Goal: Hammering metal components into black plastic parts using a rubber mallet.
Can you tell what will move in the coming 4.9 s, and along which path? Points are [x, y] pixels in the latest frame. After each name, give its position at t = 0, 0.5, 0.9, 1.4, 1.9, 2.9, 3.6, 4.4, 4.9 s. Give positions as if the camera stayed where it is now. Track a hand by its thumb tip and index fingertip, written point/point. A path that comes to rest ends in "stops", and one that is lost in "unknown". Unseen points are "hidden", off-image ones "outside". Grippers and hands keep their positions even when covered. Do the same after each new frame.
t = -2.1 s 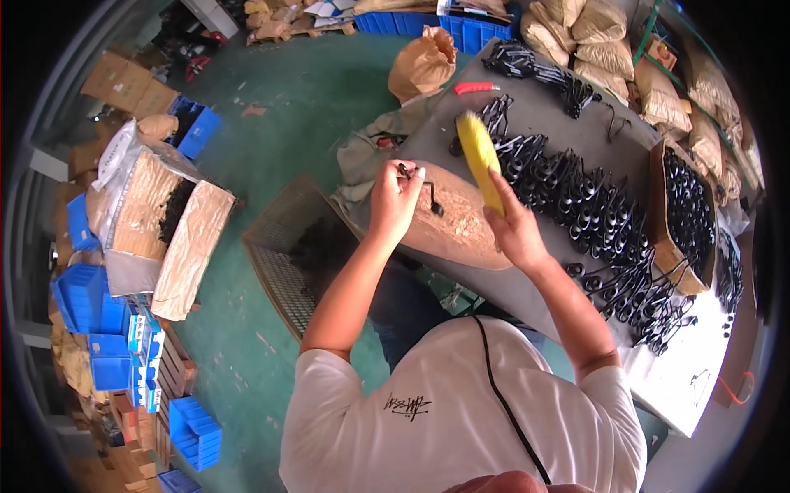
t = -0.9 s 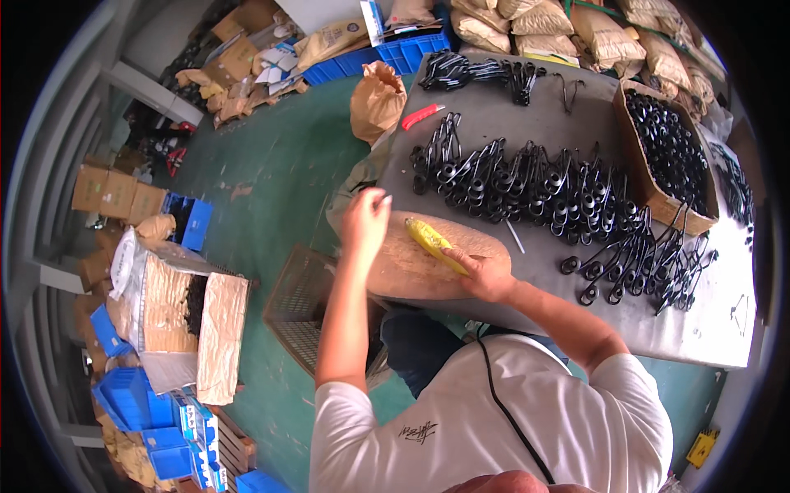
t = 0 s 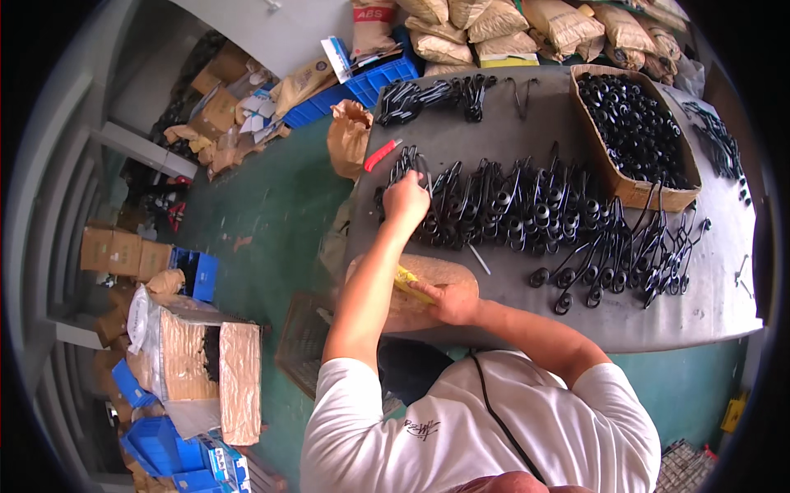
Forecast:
yellow mallet: [411, 285] [432, 291] [422, 274] [377, 262] [346, 238] [391, 267] [410, 276] [411, 281] [425, 273]
black wire part with wheels: [422, 176] [363, 272] [342, 279] [345, 274] [337, 278] [354, 276] hidden hidden hidden
black wire part with wheels: hidden hidden hidden hidden hidden hidden hidden [396, 169] [361, 278]
left hand: [413, 189]/[411, 180] [348, 266]/[352, 250] [336, 268]/[343, 261] [331, 264]/[329, 261] [322, 265]/[320, 262] [356, 275]/[350, 278] [330, 267]/[324, 266] [397, 183]/[389, 169] [346, 264]/[359, 261]
right hand: [430, 311]/[409, 282] [452, 321]/[444, 286] [447, 304]/[436, 269] [405, 291]/[384, 262] [390, 282]/[363, 255] [426, 298]/[406, 269] [442, 304]/[424, 275] [440, 311]/[420, 280] [451, 313]/[443, 275]

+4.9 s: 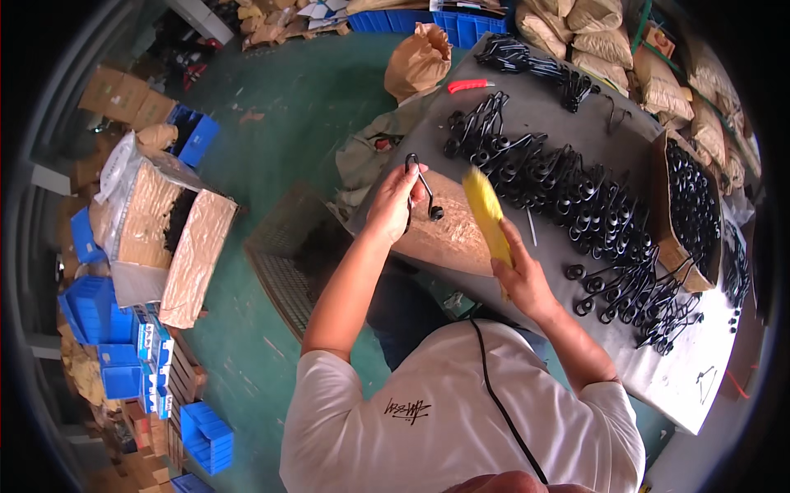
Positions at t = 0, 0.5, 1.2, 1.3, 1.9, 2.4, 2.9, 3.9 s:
yellow mallet: [488, 214] [442, 206] [452, 199] [454, 196] [462, 215] [470, 238] [464, 223] [468, 229]
black wire part with wheels: [420, 187] [410, 200] [422, 187] [418, 187] hidden hidden hidden hidden
left hand: [413, 165]/[424, 169] [410, 180]/[403, 181] [430, 184]/[420, 184] [420, 180]/[410, 182] [355, 173]/[345, 167] [517, 140]/[515, 127] [505, 136]/[499, 124] [511, 140]/[504, 144]
right hand: [496, 266]/[502, 225] [459, 248]/[456, 210] [470, 243]/[467, 203] [470, 242]/[469, 202] [479, 259]/[477, 221] [473, 259]/[471, 220] stops

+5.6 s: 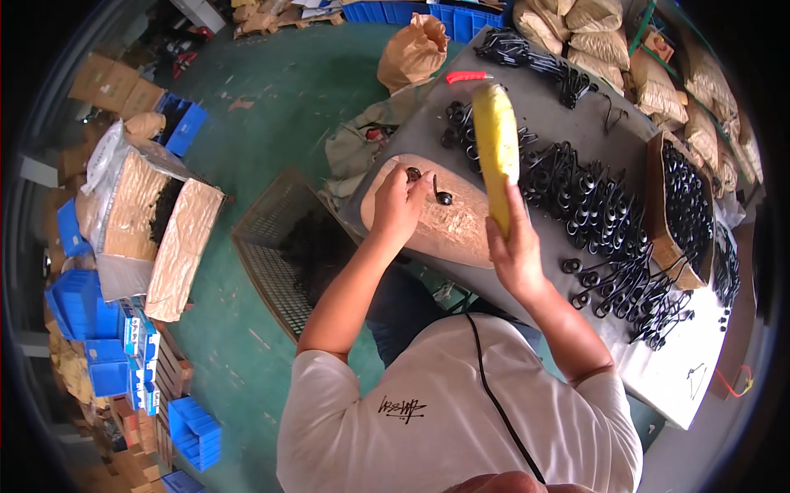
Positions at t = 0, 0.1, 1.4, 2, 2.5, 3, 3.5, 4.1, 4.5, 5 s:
yellow mallet: [497, 150] [466, 169] [472, 221] [477, 221] [476, 151] [476, 158] [451, 185] [479, 197] [465, 201] [465, 219]
black wire part with wheels: hidden hidden [512, 139] [438, 147] [413, 175] [418, 187] [422, 183] hidden hidden hidden
left hand: [431, 177]/[420, 178] [433, 177]/[420, 178] [507, 147]/[506, 132] [442, 128]/[450, 125] [411, 159]/[413, 154] [417, 169]/[409, 168] [428, 178]/[417, 179] [311, 222]/[302, 226] [444, 140]/[442, 128] [494, 133]/[488, 123]
right hand: [488, 225]/[503, 181] [469, 234]/[474, 193] [477, 254]/[472, 215] [484, 255]/[491, 218] [474, 223]/[491, 176] [481, 228]/[492, 181] [468, 229]/[470, 191] [494, 235]/[492, 202] [479, 245]/[479, 209] [468, 251]/[469, 209]

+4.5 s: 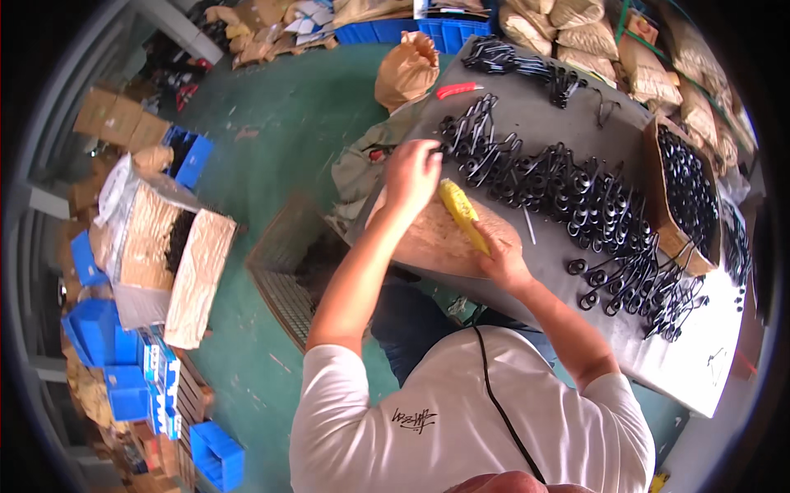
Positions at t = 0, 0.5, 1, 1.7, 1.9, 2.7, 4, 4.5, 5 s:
yellow mallet: [463, 214] [464, 232] [486, 234] [464, 197] [480, 160] [453, 153] [469, 237] [465, 247] [488, 198]
black wire part with wheels: hidden [488, 143] [416, 198] [408, 207] [419, 201] [420, 205] hidden hidden hidden
black wire part with wheels: hidden hidden hidden hidden hidden hidden [488, 153] [446, 158] [406, 192]
left hand: [434, 158]/[431, 145] [486, 143]/[479, 134] [417, 175]/[431, 184] [406, 185]/[400, 185] [426, 193]/[413, 196] [419, 204]/[409, 211] [486, 158]/[483, 144] [449, 153]/[456, 143] [408, 181]/[412, 180]
right hand: [481, 256]/[477, 220] [470, 263]/[468, 222] [496, 271]/[498, 237] [477, 242]/[480, 199] [483, 237]/[491, 187] [466, 233]/[463, 189] [477, 265]/[470, 226] [482, 285]/[481, 246] [498, 266]/[505, 219]

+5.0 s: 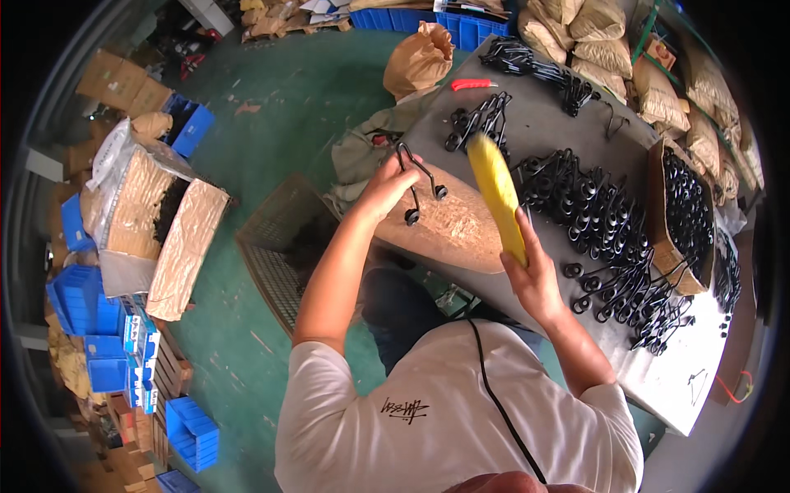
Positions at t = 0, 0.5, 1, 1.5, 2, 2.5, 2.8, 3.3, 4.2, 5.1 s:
yellow mallet: [497, 191] [469, 182] [454, 192] [476, 213] [472, 217] [464, 212] [479, 219] [449, 163] [461, 192] [466, 212]
black wire part with wheels: hidden hidden hidden hidden hidden [454, 125] [417, 154] [418, 178] [434, 186] hidden
left hand: [419, 165]/[422, 165] [419, 157]/[415, 157] [438, 181]/[428, 181] [318, 197]/[306, 200] [457, 123]/[452, 114] [461, 118]/[457, 112] [411, 127]/[422, 135] [418, 159]/[410, 161] [437, 181]/[424, 180] [362, 171]/[352, 158]
right hand: [501, 260]/[513, 214] [483, 227]/[487, 188] [470, 241]/[473, 202] [493, 257]/[492, 220] [485, 263]/[485, 226] [483, 259]/[480, 221] [492, 260]/[495, 221] [466, 224]/[473, 182] [470, 238]/[472, 201] [484, 254]/[483, 221]

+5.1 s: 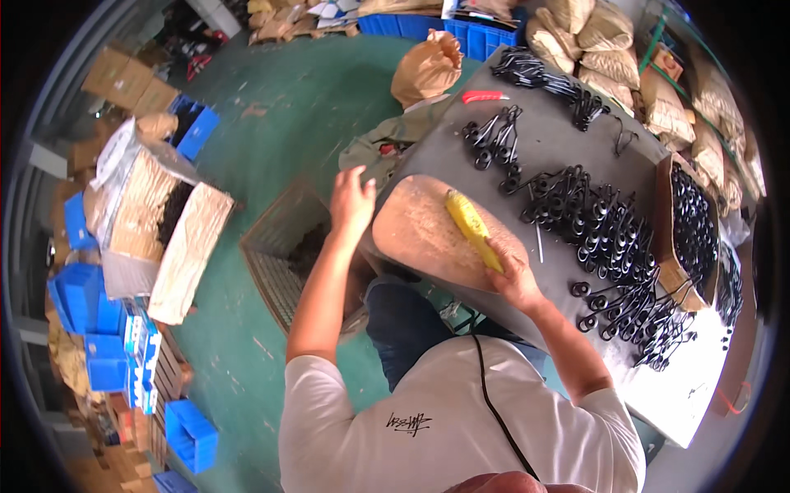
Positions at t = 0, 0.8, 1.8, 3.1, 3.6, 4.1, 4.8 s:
yellow mallet: [473, 228] [469, 242] [490, 171] [482, 203] [473, 233] [471, 242] [473, 234]
black wire part with wheels: hidden [470, 130] [422, 203] [406, 223] hidden hidden hidden
black wire part with wheels: hidden hidden hidden hidden hidden [482, 125] [453, 135]
left hand: [368, 184]/[358, 170] [491, 135]/[486, 121] [426, 182]/[419, 184] [396, 203]/[386, 205] [396, 160]/[387, 154] [482, 129]/[470, 116] [447, 142]/[442, 138]
right hand: [490, 271]/[490, 238] [478, 278]/[476, 240] [491, 251]/[505, 207] [493, 254]/[501, 216] [493, 277]/[491, 231] [482, 283]/[483, 236] [487, 279]/[490, 237]

